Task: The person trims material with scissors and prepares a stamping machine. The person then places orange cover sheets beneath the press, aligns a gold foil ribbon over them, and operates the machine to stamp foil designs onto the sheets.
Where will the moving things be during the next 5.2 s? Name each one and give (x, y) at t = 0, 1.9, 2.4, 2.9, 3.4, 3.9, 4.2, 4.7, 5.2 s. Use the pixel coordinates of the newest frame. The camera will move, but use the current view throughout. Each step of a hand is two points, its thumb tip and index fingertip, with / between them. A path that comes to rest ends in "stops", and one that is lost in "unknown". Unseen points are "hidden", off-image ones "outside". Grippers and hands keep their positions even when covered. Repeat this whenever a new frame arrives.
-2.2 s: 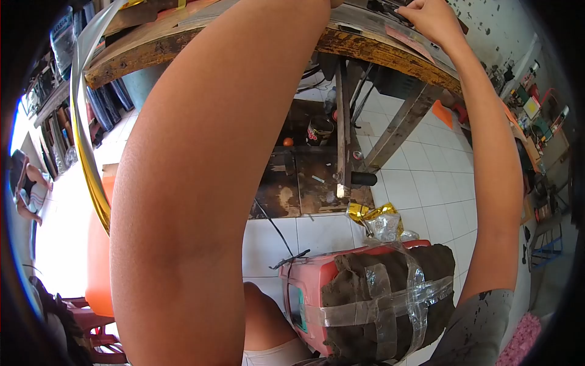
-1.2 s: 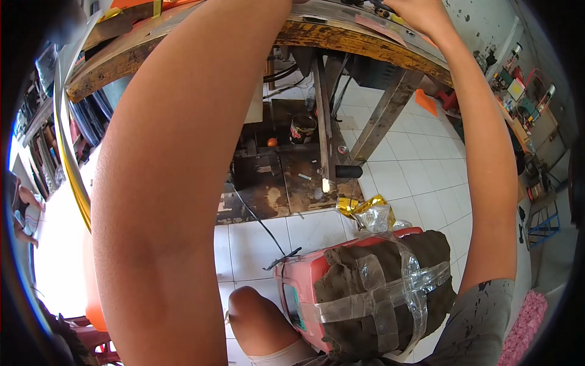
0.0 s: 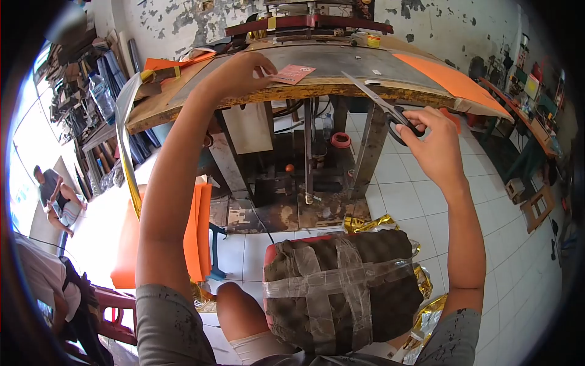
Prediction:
black-handled scissors: (388, 109) hidden hidden (366, 46) stops
small reddish-pink card: (292, 74) hidden hidden hidden hidden hidden (344, 44) stops

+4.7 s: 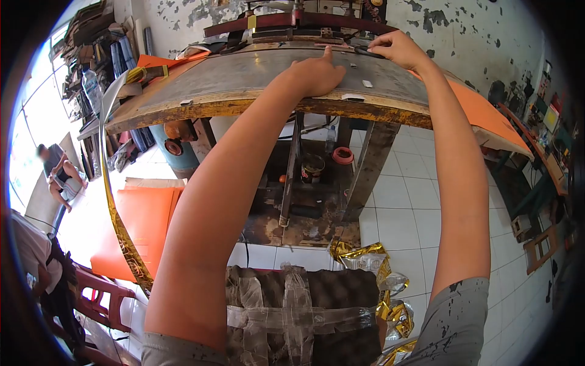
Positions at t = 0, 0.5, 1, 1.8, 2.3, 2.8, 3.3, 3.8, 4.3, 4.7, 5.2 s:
black-handled scissors: (358, 49) (358, 51) (362, 50) (371, 53) (371, 53) (371, 53) (374, 50) (370, 53) (374, 54) (377, 52) (379, 54)
left hand: (341, 70)/(325, 48) (342, 70)/(325, 48) (343, 70)/(324, 45) (343, 69)/(334, 67) (339, 76)/(334, 73) (341, 76)/(338, 73) (342, 73)/(340, 72) (343, 73)/(342, 73) (341, 75)/(337, 74) (334, 67)/(325, 65) (266, 120)/(264, 85)
right hand: (368, 49)/(369, 48) (369, 50)/(370, 49) (373, 50)/(373, 49) (379, 50)/(380, 50) (380, 51)/(382, 51) (379, 50)/(381, 50) (388, 49)/(384, 46) (381, 51)/(382, 53) (383, 53)/(384, 52) stops

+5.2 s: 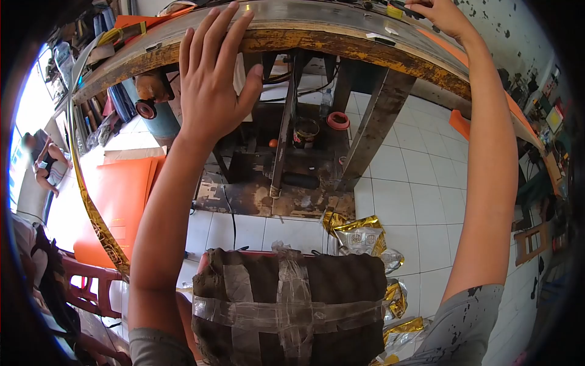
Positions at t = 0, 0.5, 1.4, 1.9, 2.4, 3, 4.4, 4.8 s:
black-handled scissors: (400, 6) (396, 7) (393, 9) (392, 7) (391, 4) (390, 5) outside outside
left hand: (258, 60)/(259, 9) (260, 60)/(251, 14) (264, 64)/(249, 13) (263, 65)/(250, 12) (263, 61)/(249, 13) (263, 58)/(248, 17) (249, 69)/(240, 24) (252, 66)/(247, 23)
right hand: (410, 7)/(410, 6) (407, 8)/(408, 8) (404, 13)/(405, 11) (403, 12)/(405, 12) (400, 10)/(401, 7) (402, 9)/(402, 6) outside outside

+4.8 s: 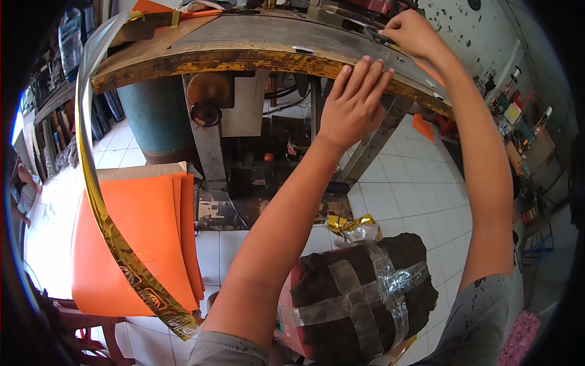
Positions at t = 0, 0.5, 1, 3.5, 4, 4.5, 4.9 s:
black-handled scissors: (373, 33) (380, 39) (372, 35) hidden hidden hidden (476, 105)
right hand: (385, 33)/(393, 36) (389, 41)/(399, 49) (382, 40)/(398, 51) unknown

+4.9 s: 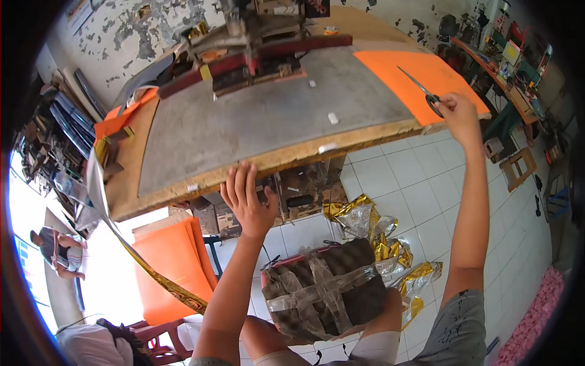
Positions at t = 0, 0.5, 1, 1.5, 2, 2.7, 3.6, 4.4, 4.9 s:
left hand: (264, 189)/(251, 165) (259, 202)/(256, 160) (259, 207)/(255, 156) (239, 221)/(246, 164) (234, 209)/(246, 166) (247, 179)/(248, 173) (326, 259)/(276, 199) (256, 253)/(216, 200) (175, 217)/(167, 185)
right hand: (439, 102)/(442, 102) (444, 86)/(453, 82) (393, 295)/(391, 292) (363, 95)/(373, 92) (362, 97)/(373, 94) (349, 101)/(357, 99) (338, 246)/(280, 182) (264, 249)/(230, 196) (304, 229)/(287, 211)

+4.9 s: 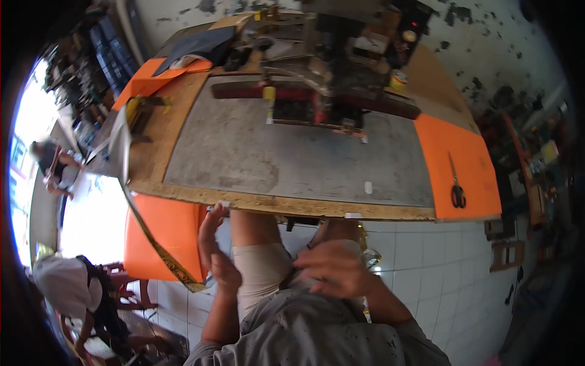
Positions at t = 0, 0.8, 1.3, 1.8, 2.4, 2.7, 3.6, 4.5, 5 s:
black-handled scissors: (456, 186) (447, 129) (417, 88) stops
orange cover sheet: (163, 240) (163, 240) (163, 240) (163, 240) (163, 235) (164, 237) (221, 276) (273, 217) (271, 163)
left hand: (215, 254)/(207, 212) (255, 238)/(259, 239) (233, 248)/(238, 248) (203, 248)/(189, 237) (197, 254)/(185, 248) (184, 251)/(184, 254) (195, 284)/(201, 272) (173, 211)/(164, 190) (175, 154)/(156, 135)
right hand: (314, 291)/(306, 273) (446, 131)/(453, 128) (424, 99)/(427, 98) (431, 221)/(427, 217) (321, 247)/(319, 242) (282, 268)/(277, 262) (226, 284)/(206, 266) (375, 193)/(391, 167) (376, 159)/(386, 145)

